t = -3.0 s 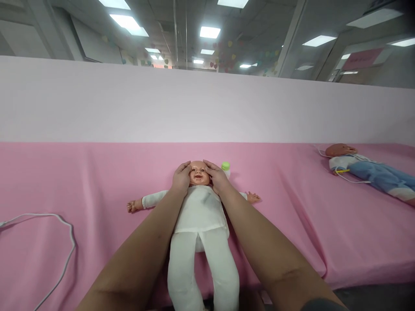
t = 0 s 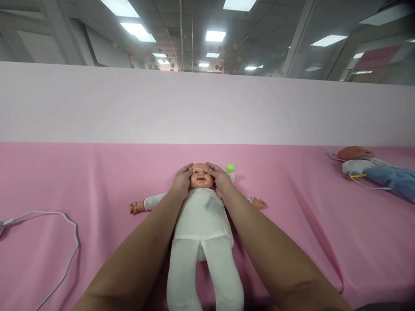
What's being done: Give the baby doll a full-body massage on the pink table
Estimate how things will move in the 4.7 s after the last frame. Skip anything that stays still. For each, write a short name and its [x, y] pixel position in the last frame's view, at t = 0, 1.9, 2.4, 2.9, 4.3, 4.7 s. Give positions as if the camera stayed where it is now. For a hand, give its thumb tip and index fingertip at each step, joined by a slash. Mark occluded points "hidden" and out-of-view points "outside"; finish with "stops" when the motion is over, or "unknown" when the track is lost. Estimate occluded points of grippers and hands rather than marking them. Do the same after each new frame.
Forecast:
baby doll in white outfit: [202, 221] [202, 212] stops
left hand: [195, 168]/[194, 164] [193, 168]/[192, 163] [202, 176]/[192, 163] [197, 171]/[194, 163] [202, 175]/[190, 163] [198, 172]/[192, 162]
right hand: [207, 169]/[207, 163] [208, 170]/[209, 160] [202, 178]/[208, 160] unknown

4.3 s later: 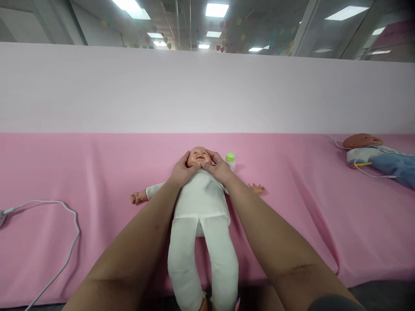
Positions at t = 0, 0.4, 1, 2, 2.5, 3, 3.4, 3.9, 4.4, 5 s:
left hand: [201, 164]/[188, 152] [196, 161]/[190, 151] [199, 163]/[189, 151] [198, 162]/[191, 152] [195, 163]/[190, 152] [197, 163]/[189, 150] [197, 165]/[189, 151] [186, 153]/[190, 152] unknown

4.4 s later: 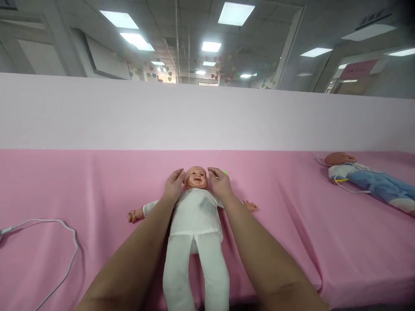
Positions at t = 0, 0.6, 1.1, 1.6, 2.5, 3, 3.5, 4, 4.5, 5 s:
right hand: [209, 172]/[206, 169] [223, 184]/[220, 170] [222, 186]/[220, 170] [187, 211]/[182, 186] [173, 223]/[177, 189] [171, 225]/[172, 195] [175, 217]/[183, 188] [171, 228]/[175, 192] stops

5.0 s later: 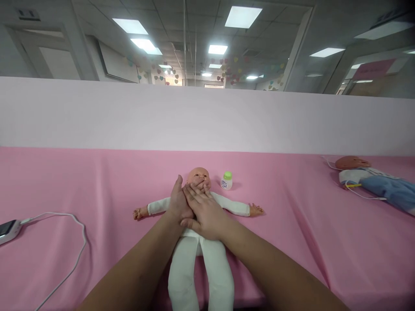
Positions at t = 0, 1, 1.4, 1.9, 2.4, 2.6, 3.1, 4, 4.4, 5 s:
left hand: [181, 174]/[203, 176] [190, 207]/[190, 195] [190, 219]/[190, 203] [204, 233]/[214, 215] [193, 203]/[193, 194] [194, 203]/[193, 194] [194, 204]/[193, 195] [206, 227]/[212, 207] [196, 203]/[199, 194] [168, 209]/[174, 198]
right hand: [179, 223]/[183, 189] [199, 234]/[194, 205] [210, 215]/[211, 196] [210, 224]/[212, 196] [212, 217]/[213, 200] [213, 229]/[202, 229] [204, 221]/[200, 198] [217, 210]/[214, 194] [216, 210]/[212, 199] [234, 211]/[228, 207]

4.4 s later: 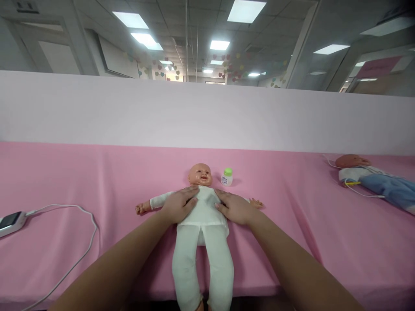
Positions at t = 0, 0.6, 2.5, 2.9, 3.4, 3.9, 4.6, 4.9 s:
left hand: [196, 198]/[199, 189] [168, 203]/[175, 193] [151, 195]/[149, 193] [151, 193]/[149, 196] [151, 197]/[148, 190] [153, 196]/[150, 197] [152, 197]/[151, 192] [152, 195]/[151, 196]
right hand: [216, 205]/[212, 194] [233, 206]/[227, 203] [255, 191]/[255, 188] [254, 190]/[255, 191] [255, 190]/[252, 187] [253, 199]/[254, 194] [253, 193]/[251, 190] [253, 197]/[251, 194]

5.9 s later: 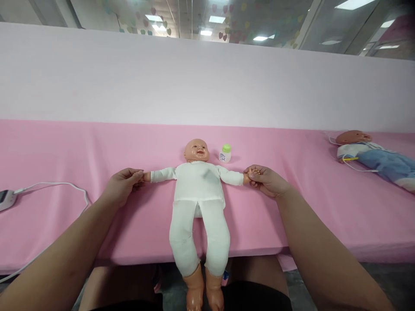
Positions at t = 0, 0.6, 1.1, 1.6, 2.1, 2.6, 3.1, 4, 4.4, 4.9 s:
left hand: [144, 173]/[143, 176] [143, 174]/[142, 170] [137, 171]/[140, 172] [138, 175]/[140, 172] [135, 173]/[139, 170] [140, 176]/[144, 174] [141, 176]/[141, 169] [142, 176]/[142, 172] [140, 173]/[142, 173] [137, 178]/[141, 176]
right hand: [248, 175]/[247, 173] [253, 167]/[250, 164] [247, 167]/[245, 175] [245, 179]/[241, 174] [244, 168]/[239, 174] [244, 182]/[243, 178] [247, 168]/[244, 171] [246, 177]/[243, 174] [246, 168]/[245, 174] [249, 175]/[250, 178]

